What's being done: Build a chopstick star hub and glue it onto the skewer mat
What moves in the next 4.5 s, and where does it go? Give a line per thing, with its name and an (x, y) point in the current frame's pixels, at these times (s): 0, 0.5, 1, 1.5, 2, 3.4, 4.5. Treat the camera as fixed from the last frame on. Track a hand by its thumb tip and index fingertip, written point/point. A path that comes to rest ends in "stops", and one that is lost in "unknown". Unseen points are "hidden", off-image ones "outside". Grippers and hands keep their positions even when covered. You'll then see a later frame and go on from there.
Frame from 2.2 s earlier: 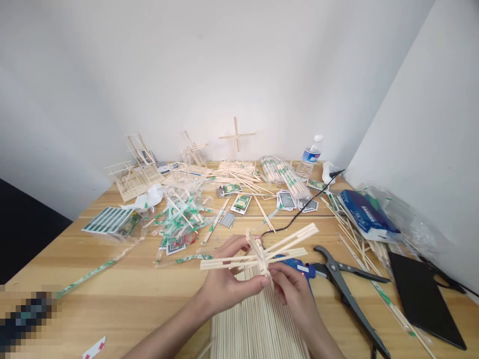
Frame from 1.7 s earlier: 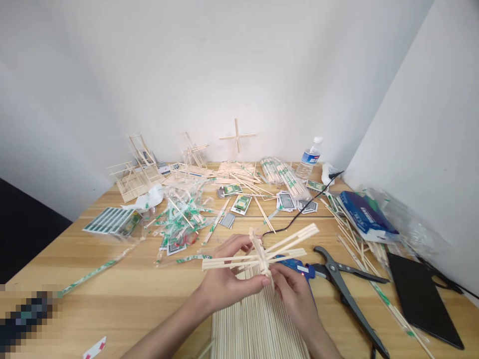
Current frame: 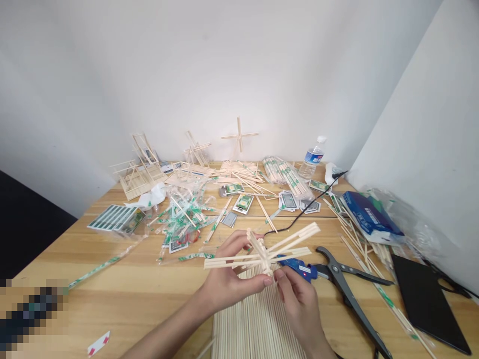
blue hot glue gun: (304, 271) (304, 271) (304, 271) (302, 273) (344, 247) (308, 235) (315, 253)
left hand: (275, 278)/(264, 242) (275, 279)/(266, 245) (274, 280)/(263, 245) (273, 284)/(264, 239) (274, 285)/(264, 238) (271, 289)/(255, 238) (271, 287)/(250, 234)
right hand: (277, 269)/(277, 291) (276, 269)/(275, 291) (324, 268)/(323, 272) (299, 286)/(306, 287) (353, 269)/(353, 272) (308, 265)/(305, 270) (308, 278)/(306, 275)

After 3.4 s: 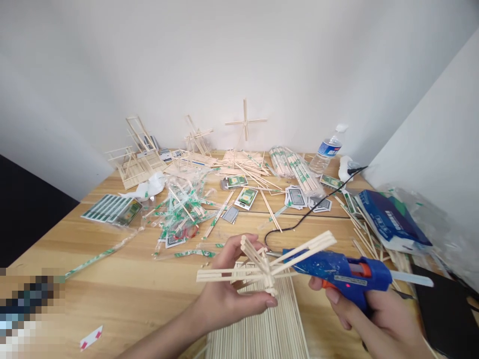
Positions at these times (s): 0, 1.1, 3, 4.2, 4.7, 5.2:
blue hot glue gun: (344, 276) (342, 287) (353, 293) hidden (346, 296) (356, 291)
right hand: (321, 283)/(316, 285) (319, 293)/(315, 287) (325, 293)/(317, 290) unknown

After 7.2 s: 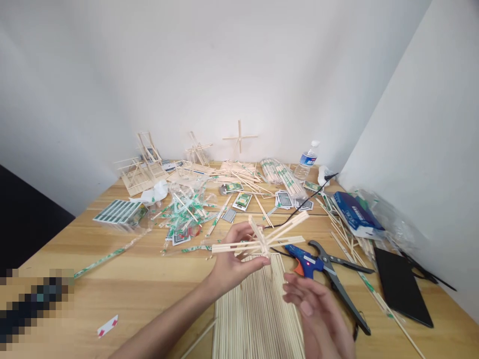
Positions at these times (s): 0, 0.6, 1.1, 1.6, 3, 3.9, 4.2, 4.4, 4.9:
right hand: (302, 298)/(297, 284) (282, 293)/(278, 273) (278, 304)/(276, 277) (279, 307)/(278, 281) (293, 300)/(286, 274) (294, 302)/(283, 270) (292, 300)/(283, 272) stops

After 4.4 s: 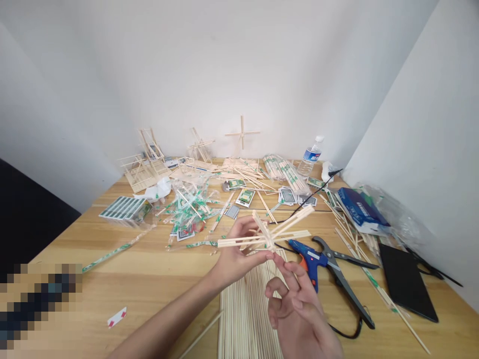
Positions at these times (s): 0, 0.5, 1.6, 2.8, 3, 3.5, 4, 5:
left hand: (275, 256)/(260, 224) (271, 258)/(259, 221) (268, 257)/(258, 221) (267, 257)/(256, 219) (267, 255)/(257, 220) (267, 256)/(258, 222) (267, 258)/(259, 222) (226, 242)/(234, 232)
right hand: (297, 291)/(287, 267) (297, 291)/(287, 266) (298, 293)/(288, 269) (298, 292)/(283, 266) (300, 292)/(283, 265) (297, 291)/(282, 264) (296, 292)/(284, 266) (299, 259)/(297, 254)

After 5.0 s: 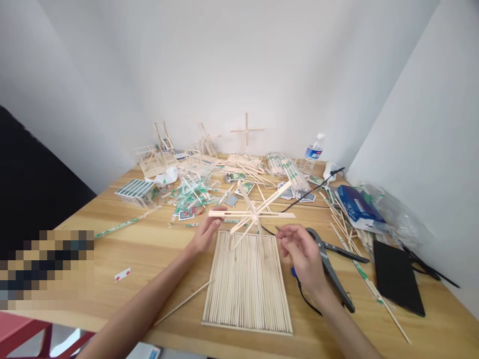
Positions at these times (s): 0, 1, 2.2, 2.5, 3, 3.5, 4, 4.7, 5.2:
left hand: (219, 218)/(228, 212) (215, 216)/(224, 216) (215, 219)/(226, 219) (212, 222)/(224, 220) (213, 225)/(223, 227) (197, 209)/(210, 213) (207, 211)/(216, 217) (210, 222)/(227, 226) (199, 227)/(211, 218)
right hand: (283, 236)/(282, 232) (268, 254)/(268, 233) (276, 233)/(278, 218) (279, 228)/(276, 221) (276, 228)/(275, 222) (277, 236)/(269, 237) (284, 231)/(291, 217) (285, 228)/(285, 228) (288, 229)/(286, 230)

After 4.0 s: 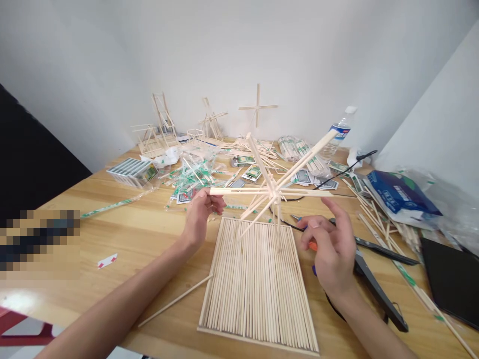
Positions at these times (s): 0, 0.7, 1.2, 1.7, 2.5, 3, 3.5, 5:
left hand: (207, 190)/(219, 200) (210, 203)/(232, 210) (193, 204)/(211, 196) (193, 212)/(209, 184) (194, 209)/(207, 185) (202, 204)/(219, 218) (214, 215)/(227, 223) (199, 197)/(208, 191)
right hand: (310, 219)/(317, 201) (309, 216)/(307, 216) (313, 217)/(310, 218) (322, 220)/(318, 223) (328, 220)/(325, 223) (324, 220)/(320, 222) (328, 219)/(323, 220) (338, 210)/(340, 208)

